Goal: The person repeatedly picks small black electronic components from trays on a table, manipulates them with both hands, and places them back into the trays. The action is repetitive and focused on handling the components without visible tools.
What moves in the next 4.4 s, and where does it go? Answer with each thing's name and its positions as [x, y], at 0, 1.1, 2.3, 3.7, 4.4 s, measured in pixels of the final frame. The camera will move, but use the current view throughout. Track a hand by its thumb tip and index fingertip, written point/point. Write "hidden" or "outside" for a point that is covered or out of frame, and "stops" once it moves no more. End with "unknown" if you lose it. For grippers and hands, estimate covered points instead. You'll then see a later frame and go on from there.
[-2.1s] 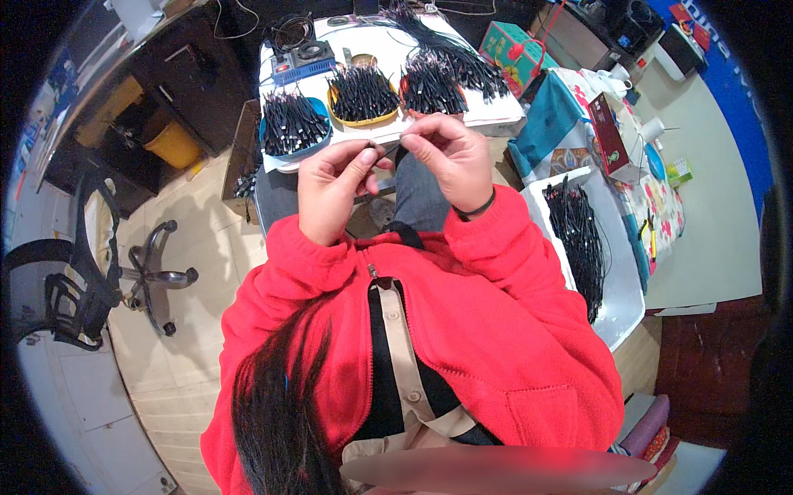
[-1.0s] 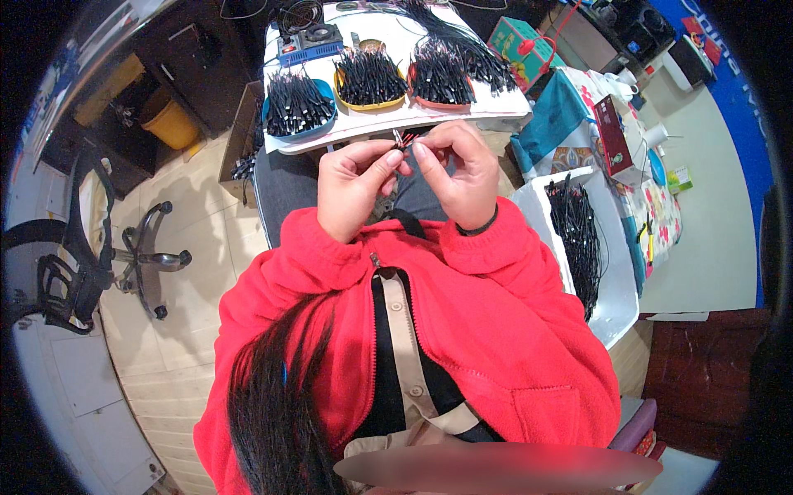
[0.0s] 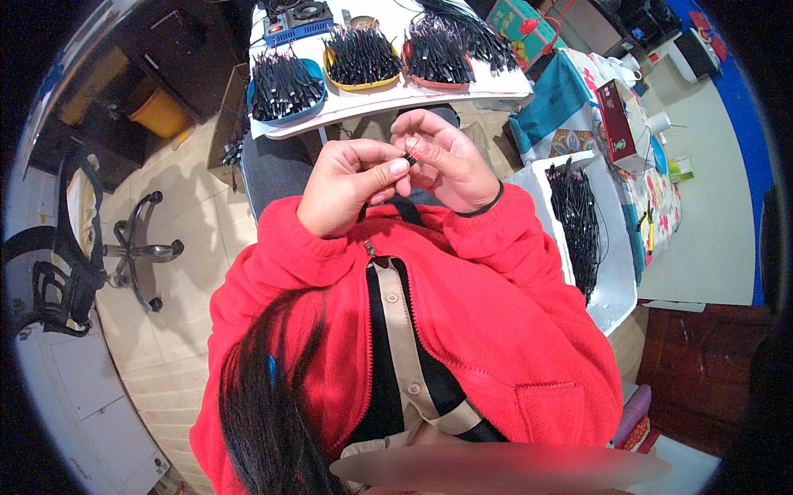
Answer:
black cable bundle with stripped ends: [408, 157] [399, 170] [408, 181] [398, 196] [395, 200]
left hand: [402, 163]/[413, 164] [395, 178]/[403, 181] [401, 188]/[405, 181] [388, 201]/[400, 193] [380, 199]/[396, 194]
right hand: [415, 142]/[397, 128] [464, 123]/[455, 131] [432, 182]/[433, 166] [418, 201]/[418, 190] [411, 201]/[412, 185]

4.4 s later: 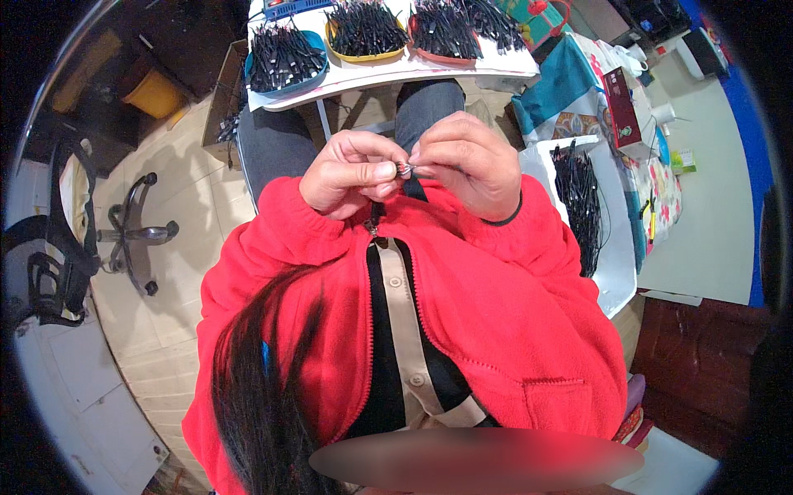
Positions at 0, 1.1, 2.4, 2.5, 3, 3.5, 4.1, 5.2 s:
black cable bundle with stripped ends: [403, 171] [408, 177] [384, 45] outside [355, 3] [321, 108] [323, 99] [309, 125]
left hand: [387, 170]/[404, 165] [401, 178]/[411, 172] [373, 41]/[379, 40] outside outside [348, 5]/[351, 4] outside outside
right hand: [419, 173]/[422, 155] [431, 176]/[421, 177] [404, 84]/[399, 77] [396, 88]/[388, 88] [367, 141]/[367, 144] stops

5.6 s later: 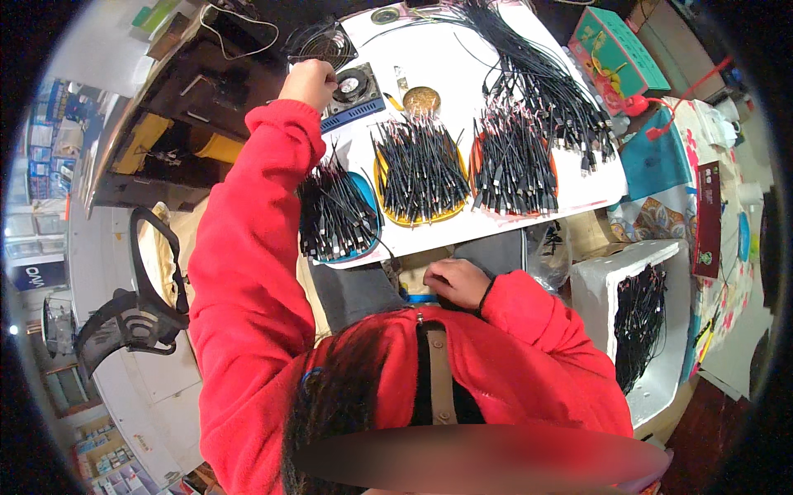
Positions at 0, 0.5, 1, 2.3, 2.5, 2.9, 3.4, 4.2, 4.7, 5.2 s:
black cable bundle with stripped ends: [385, 249] [431, 253] [720, 390] hidden hidden hidden hidden hidden hidden hidden
short black cable with silver plug: hidden hidden hidden [345, 207] [346, 206] [364, 282] [377, 286] [373, 266] [363, 268] [381, 295]
short black cable with silver plug: hidden hidden hidden hidden hidden hidden hidden [406, 175] [414, 173] [386, 290]
left hand: [334, 84]/[333, 80] [419, 263]/[419, 250] [436, 277]/[448, 252] [360, 287]/[371, 278] [359, 286]/[371, 279] [343, 259]/[355, 248] [380, 289]/[383, 280] [376, 273]/[376, 262] [359, 248]/[363, 239] [376, 273]/[380, 260]
right hand: [428, 282]/[431, 279] [443, 299]/[445, 265] [701, 395]/[693, 376] [334, 203]/[356, 202] [346, 203]/[361, 208] [377, 301]/[384, 302] [381, 282]/[381, 270] [398, 182]/[410, 173] [412, 175]/[422, 177] [396, 306]/[412, 302]

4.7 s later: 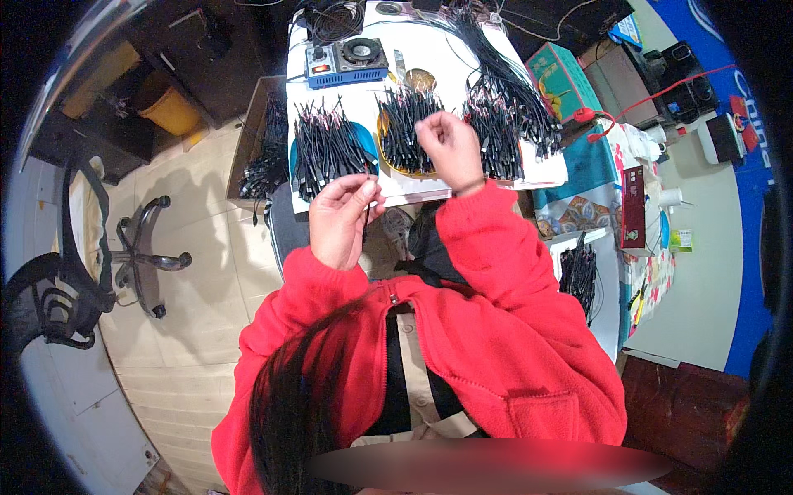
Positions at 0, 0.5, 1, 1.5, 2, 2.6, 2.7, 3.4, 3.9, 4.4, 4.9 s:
short black cable with silver plug: [368, 207] [398, 226] [432, 241] [435, 238] [436, 236] [431, 235] [426, 233] [409, 222] [425, 272] [456, 247] [451, 246]
short black cable with silver plug: [418, 131] [401, 222] [432, 238] [436, 235] [436, 236] [431, 235] [426, 233] [409, 222] [424, 271] [455, 246] [450, 245]
short black cable with plug: hidden hidden hidden hidden hidden hidden hidden [509, 134] [441, 258] [458, 244] [453, 244]
left hand: [368, 185]/[371, 178] [400, 200]/[402, 189] [429, 242]/[433, 232] [429, 242]/[436, 234] [426, 240]/[435, 233] [428, 242]/[435, 241] [424, 239]/[430, 239] [410, 224]/[418, 223] [440, 230]/[450, 221] [450, 250]/[457, 237] [447, 250]/[455, 247]
right hand: [417, 131]/[423, 136] [407, 241]/[419, 239] [445, 235]/[445, 228] [452, 235]/[446, 228] [451, 228]/[440, 232] [443, 227]/[434, 226] [452, 212]/[444, 209] [506, 125]/[504, 135] [438, 256]/[449, 252] [466, 251]/[467, 242] [466, 249]/[461, 235]

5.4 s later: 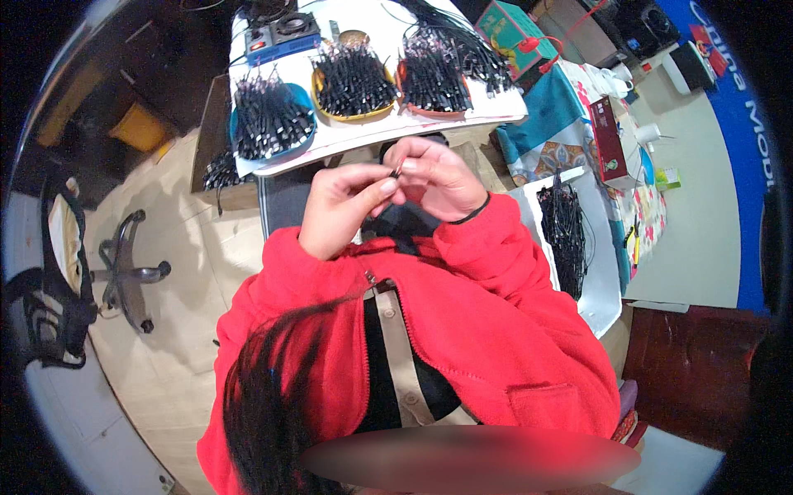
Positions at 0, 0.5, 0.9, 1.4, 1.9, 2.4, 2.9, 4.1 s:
short black cable with silver plug: [394, 176] [379, 166] [371, 167] [337, 145] [336, 181] [374, 190] [398, 185] hidden
short black cable with silver plug: [394, 176] [379, 166] [371, 167] [337, 145] [336, 181] [374, 190] [398, 185] hidden
short black cable with plug: [394, 176] [379, 166] [371, 167] [337, 145] [336, 181] [374, 190] [398, 185] hidden
long black USB cable: hidden [483, 49] [470, 35] [449, 31] [372, 151] [415, 174] [405, 179] hidden
left hand: [391, 184]/[400, 178] [377, 172]/[384, 173] [370, 174]/[377, 173] [330, 126]/[347, 108] [330, 184]/[346, 176] [368, 191]/[385, 187] [394, 191]/[407, 185] [402, 217]/[410, 216]
right hand: [409, 163]/[398, 165] [482, 50]/[486, 51] [472, 34]/[474, 31] [460, 38]/[461, 33] [377, 190]/[370, 178] [437, 166]/[442, 157] [415, 188]/[419, 189] [413, 197]/[418, 207]

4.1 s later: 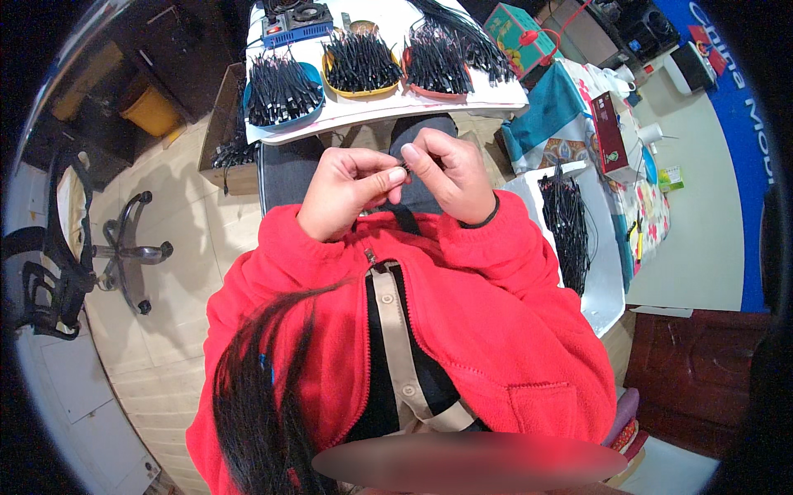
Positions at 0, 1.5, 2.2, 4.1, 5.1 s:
left hand: [400, 174]/[408, 175] [402, 189]/[404, 183] [401, 198]/[408, 199] [391, 200]/[399, 198] [388, 173]/[403, 172]
right hand: [410, 152]/[416, 167] [428, 182]/[431, 167] [429, 191]/[426, 175] [424, 197]/[425, 188] [413, 172]/[416, 162]

